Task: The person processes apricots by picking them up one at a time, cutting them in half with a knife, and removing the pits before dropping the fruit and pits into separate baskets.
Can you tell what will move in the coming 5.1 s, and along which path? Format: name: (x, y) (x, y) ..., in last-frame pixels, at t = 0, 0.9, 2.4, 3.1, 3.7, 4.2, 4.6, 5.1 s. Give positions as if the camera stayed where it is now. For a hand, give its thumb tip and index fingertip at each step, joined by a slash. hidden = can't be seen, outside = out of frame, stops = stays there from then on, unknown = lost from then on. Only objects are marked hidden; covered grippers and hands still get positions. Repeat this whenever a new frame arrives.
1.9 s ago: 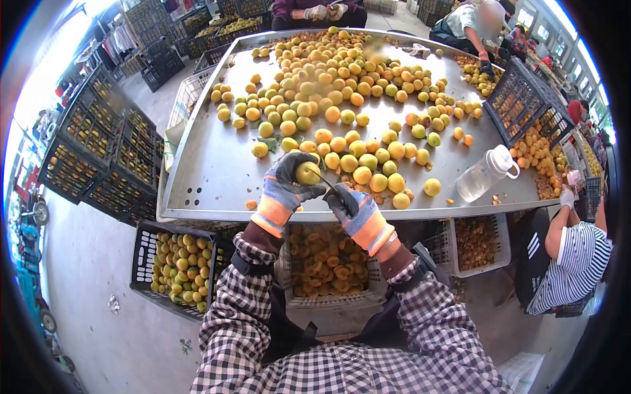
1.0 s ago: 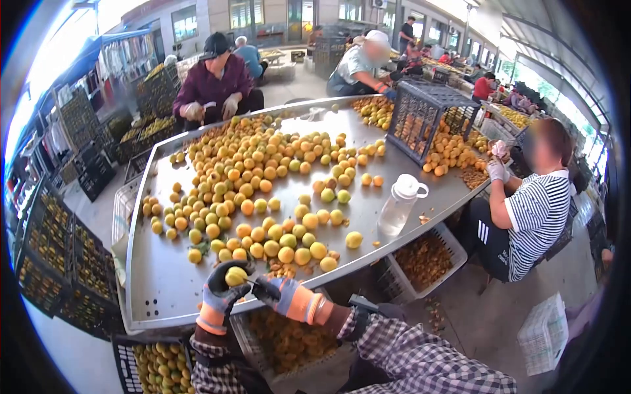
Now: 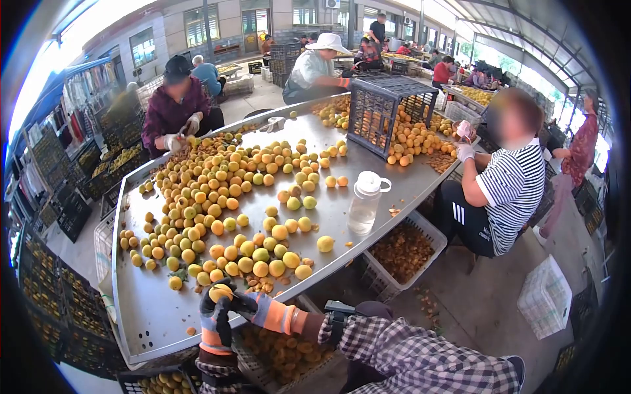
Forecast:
yellow-green apricot: (221, 293) (221, 294) (232, 286) (229, 291) (234, 292) stops
left hand: (226, 299)/(223, 282) (236, 300)/(228, 284) (241, 295)/(229, 274) (236, 293)/(232, 284) (236, 293)/(235, 286) (241, 296)/(238, 287) (241, 295)/(237, 287) (237, 299)/(229, 283)
right hand: (238, 315)/(229, 304) (237, 316)/(231, 306) (243, 298)/(237, 276) (240, 309)/(228, 291) (241, 310)/(230, 285) (241, 311)/(230, 288) (241, 308)/(228, 285) (240, 300)/(230, 276)

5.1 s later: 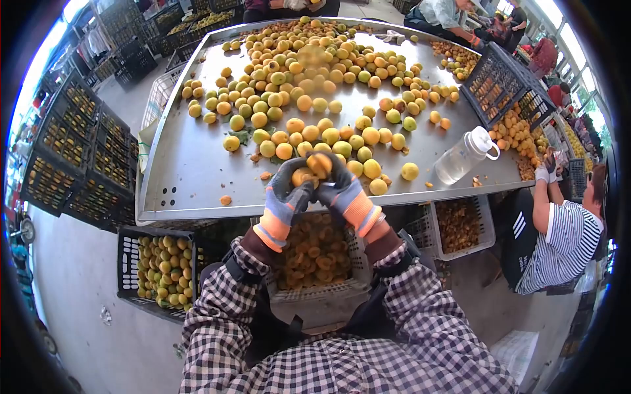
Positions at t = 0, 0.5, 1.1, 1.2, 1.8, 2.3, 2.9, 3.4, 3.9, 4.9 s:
curved paring knife: hidden (356, 176) (405, 144) (404, 143) (388, 136) (372, 150) (383, 126) (335, 155) (336, 151) (353, 148)
yellow-green apricot: (312, 171) (301, 170) (332, 191) (331, 190) (328, 190) (334, 175) (327, 205) (320, 232) hidden hidden
yellow-orange apricot: (336, 164) (336, 164) (336, 164) (336, 164) (336, 164) (336, 164) (336, 164) (335, 163) (311, 156) (293, 164)
left hand: (311, 184)/(309, 163) (309, 180)/(311, 153) (341, 201)/(342, 179) (341, 200)/(340, 180) (339, 195)/(338, 181) (341, 183)/(338, 167) (306, 169)/(304, 171) (319, 190)/(326, 183) (308, 164)/(308, 150) (292, 169)/(299, 151)
right hand: (311, 186)/(313, 155) (338, 180)/(336, 160) (388, 134)/(376, 133) (386, 135)/(374, 134) (373, 131)/(364, 137) (364, 136)/(359, 142) (369, 120)/(365, 121) (336, 165)/(342, 150) (308, 169)/(321, 142) (329, 164)/(330, 145)

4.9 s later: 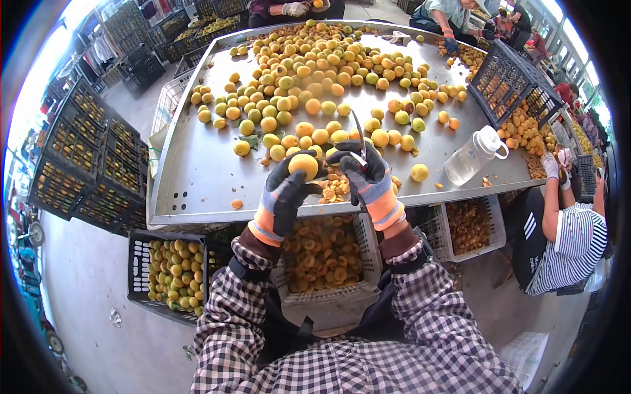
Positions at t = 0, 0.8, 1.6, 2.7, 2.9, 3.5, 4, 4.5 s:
curved paring knife: (362, 151) (328, 173) (323, 187) (323, 181) (323, 180) hidden hidden hidden
yellow-orange apricot: (303, 167) (297, 167) (299, 175) (316, 170) (318, 170) (322, 175) (315, 175) (317, 173)
left hand: (302, 172)/(309, 154) (304, 178)/(302, 148) (309, 191)/(304, 158) (310, 175)/(324, 167) (311, 174)/(324, 166) (324, 182)/(328, 169) (319, 172)/(328, 172) (319, 167)/(337, 175)
right hand: (338, 166)/(339, 148) (326, 194)/(323, 186) (320, 210)/(316, 201) (323, 213)/(318, 190) (323, 209)/(320, 185) (324, 207)/(322, 184) (319, 202)/(319, 186) (317, 204)/(318, 188)

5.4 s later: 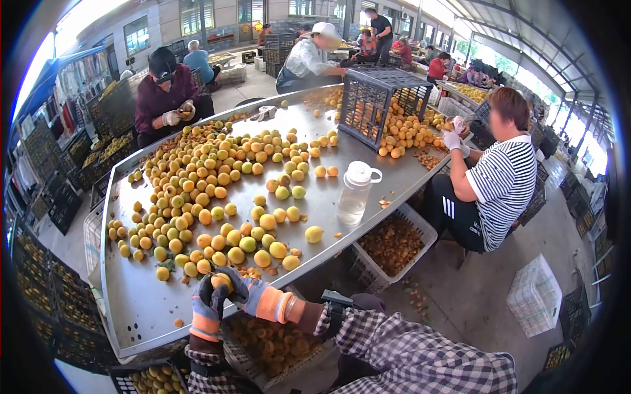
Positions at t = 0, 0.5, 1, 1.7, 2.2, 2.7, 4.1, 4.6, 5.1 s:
curved paring knife: hidden hidden hidden (259, 249) (266, 238) (263, 228) (268, 227) (277, 204) (248, 247)
yellow-orange apricot: (222, 283) (219, 281) (216, 277) (220, 284) (248, 290) (242, 290) hidden (245, 305) hidden
yellow-green apricot: (262, 258) (262, 258) (262, 258) (262, 258) (262, 258) (262, 258) (262, 258) (262, 258) (247, 258)
left hand: (219, 284)/(218, 276) (228, 284)/(224, 273) (210, 283)/(214, 266) (229, 289)/(226, 273) (259, 295)/(250, 278) (256, 294)/(248, 281) (232, 276)/(231, 273) (245, 295)/(252, 295) (234, 287)/(236, 280)
right hand: (233, 297)/(224, 282) (230, 302)/(218, 284) (235, 278)/(228, 257) (242, 253)/(238, 247) (249, 240)/(241, 237) (252, 230)/(243, 232) (262, 218)/(255, 226) (261, 210)/(260, 209) (242, 264)/(238, 236)

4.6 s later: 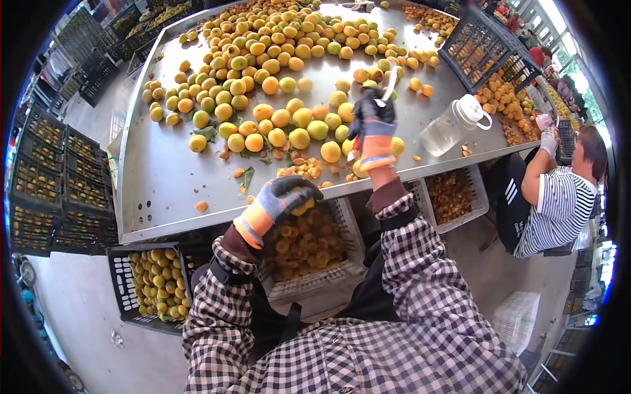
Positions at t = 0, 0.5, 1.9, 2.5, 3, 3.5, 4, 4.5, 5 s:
curved paring knife: (385, 97) (326, 134) (290, 168) (292, 174) (308, 157) (298, 161) (304, 174) (304, 156) (288, 159)
yellow-green apricot: (330, 152) (315, 149) (266, 176) (265, 182) (249, 173) (258, 169) (283, 179) (270, 159) (258, 163)
left hand: (308, 193)/(315, 194) (296, 179)/(299, 169) (288, 186)/(277, 151) (285, 193)/(277, 156) (237, 159)/(264, 154) (265, 164)/(264, 148) (297, 189)/(287, 160) (282, 166)/(273, 145) (279, 173)/(266, 141)
right hand: (363, 95)/(360, 93) (310, 152)/(317, 117) (305, 189)/(303, 179) (302, 196)/(297, 182) (302, 183)/(299, 168) (300, 181)/(298, 172) (295, 181)/(293, 165) (295, 163)/(296, 147) (302, 179)/(301, 168)

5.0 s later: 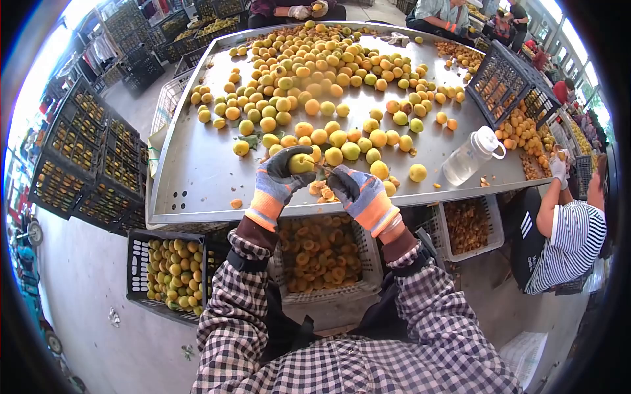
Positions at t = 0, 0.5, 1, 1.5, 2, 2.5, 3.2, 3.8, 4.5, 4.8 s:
curved paring knife: (324, 168) (325, 178) (321, 178) (319, 180) (319, 180) (318, 181) hidden hidden hidden hidden
yellow-green apricot: (301, 164) (306, 172) (307, 167) (309, 164) (304, 167) (311, 166) (311, 169) (309, 170) (317, 170) (321, 170)
left hand: (316, 179)/(308, 151) (318, 187)/(315, 160) (305, 169)/(317, 156) (320, 172)/(320, 158) (314, 182)/(313, 154) (318, 171)/(316, 151) (306, 166)/(317, 170) (293, 163)/(317, 173) (324, 175)/(322, 170) (315, 176)/(321, 160)
right hand: (335, 188)/(334, 177) (332, 194)/(331, 183) (320, 200)/(320, 187) (324, 206)/(321, 186) (324, 206)/(319, 191) (323, 209)/(317, 192) (318, 201)/(315, 185) (314, 205)/(312, 192) (326, 192)/(324, 164) (327, 178)/(330, 153)

